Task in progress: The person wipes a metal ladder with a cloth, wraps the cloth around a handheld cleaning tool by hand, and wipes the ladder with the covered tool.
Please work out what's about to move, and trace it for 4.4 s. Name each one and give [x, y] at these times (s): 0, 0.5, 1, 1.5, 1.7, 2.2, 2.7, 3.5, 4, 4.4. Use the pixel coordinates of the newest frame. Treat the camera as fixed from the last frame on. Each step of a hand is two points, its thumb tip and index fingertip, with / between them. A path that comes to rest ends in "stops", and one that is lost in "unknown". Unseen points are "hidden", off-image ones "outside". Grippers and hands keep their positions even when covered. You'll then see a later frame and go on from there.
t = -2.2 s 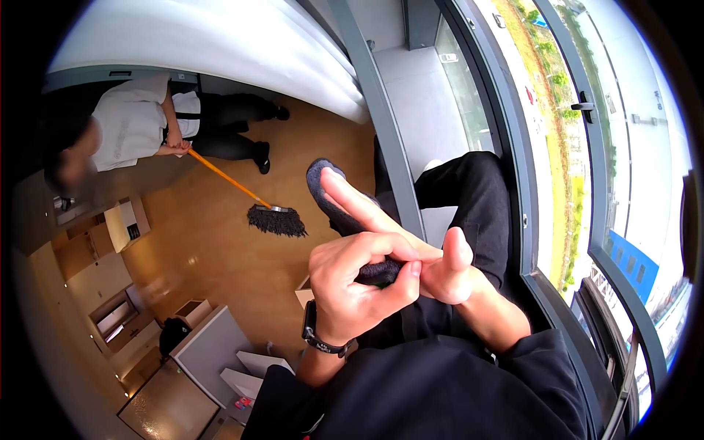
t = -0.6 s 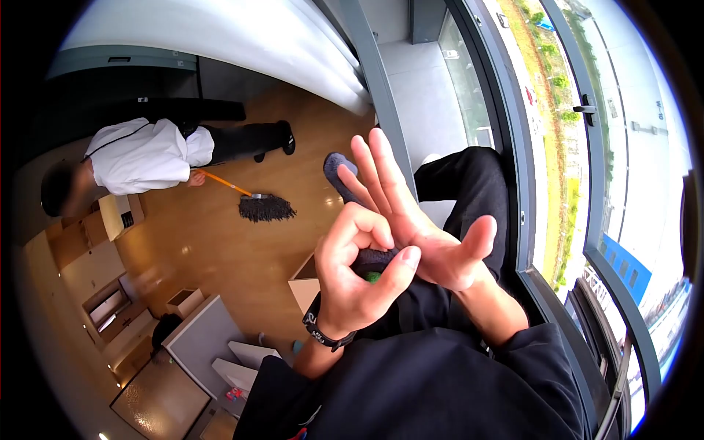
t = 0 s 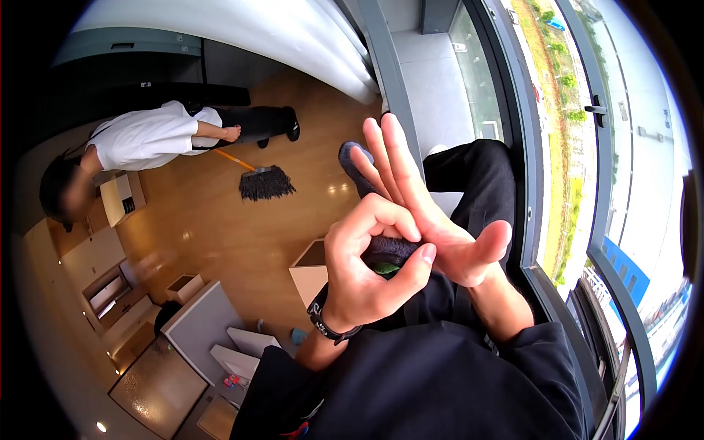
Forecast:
green cleaning tool covered with dark gray cloth: [378, 229] [376, 212] [375, 216] [375, 217] [373, 218] [373, 222] [380, 230] [379, 240] [376, 243] [383, 255]
left hand: [428, 246]/[406, 234] [426, 246]/[427, 242] [422, 254]/[430, 247] [422, 259]/[430, 248] [421, 260]/[431, 248] [421, 263]/[435, 252] [423, 252]/[420, 239] [424, 251]/[424, 236] [420, 254]/[417, 243] [415, 249]/[411, 241]

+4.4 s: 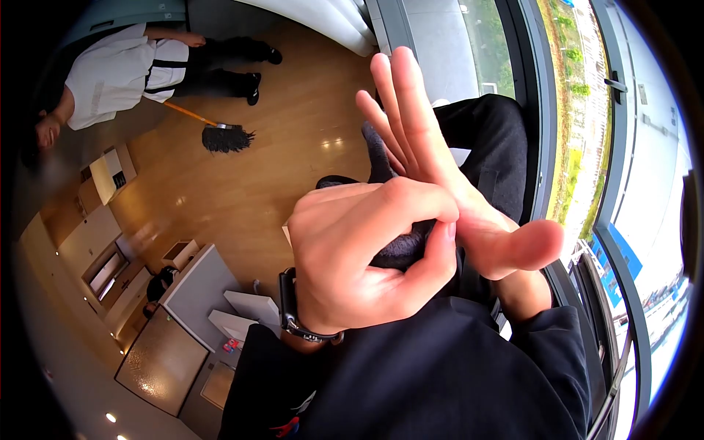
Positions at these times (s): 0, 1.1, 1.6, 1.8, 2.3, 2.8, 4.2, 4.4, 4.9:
green cleaning tool covered with dark gray cloth: [394, 225] [399, 220] [403, 227] [405, 236] [371, 233] [385, 238] [396, 233] [397, 232] [388, 233]
left hand: [438, 217]/[437, 207] [448, 213]/[441, 205] [451, 222]/[447, 209] [454, 232]/[450, 220] [438, 231]/[424, 211] [440, 244]/[423, 221] [440, 218]/[450, 212] [444, 218]/[453, 208] [453, 234]/[455, 178]
right hand: [580, 240]/[392, 65] [558, 233]/[413, 79] [594, 194]/[401, 81] [585, 184]/[389, 87] [601, 196]/[372, 85] [604, 193]/[382, 87] [566, 174]/[365, 87] [566, 171]/[366, 85] [569, 171]/[372, 91]

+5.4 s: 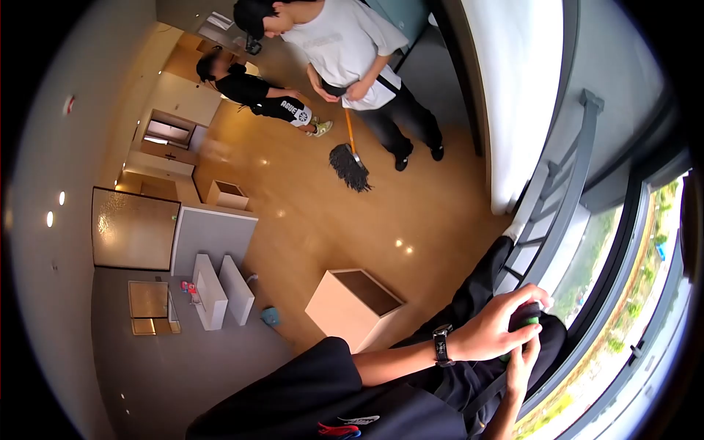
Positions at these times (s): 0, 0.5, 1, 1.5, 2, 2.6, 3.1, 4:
green cleaning tool covered with dark gray cloth: [526, 318] [509, 295] [508, 295] [514, 289] [534, 272] [531, 271] [525, 271] [524, 269]
left hand: [535, 327]/[544, 303] [493, 289]/[492, 277] [496, 313]/[498, 305] [494, 314]/[496, 320] [493, 313]/[493, 312] [503, 314]/[494, 318] stops
right hand: [512, 335]/[519, 322] [515, 306]/[527, 297] [507, 301]/[525, 284] [515, 285]/[533, 265] [527, 268]/[554, 250] [526, 266]/[553, 250] [524, 269]/[551, 247] [536, 266]/[551, 251]

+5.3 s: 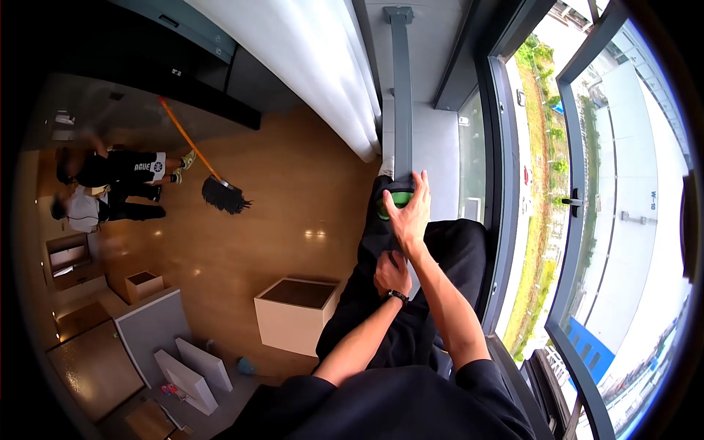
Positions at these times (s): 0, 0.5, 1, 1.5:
right hand: [389, 193]/[417, 172] [392, 190]/[420, 173] [400, 206]/[424, 191] [397, 204]/[421, 191]

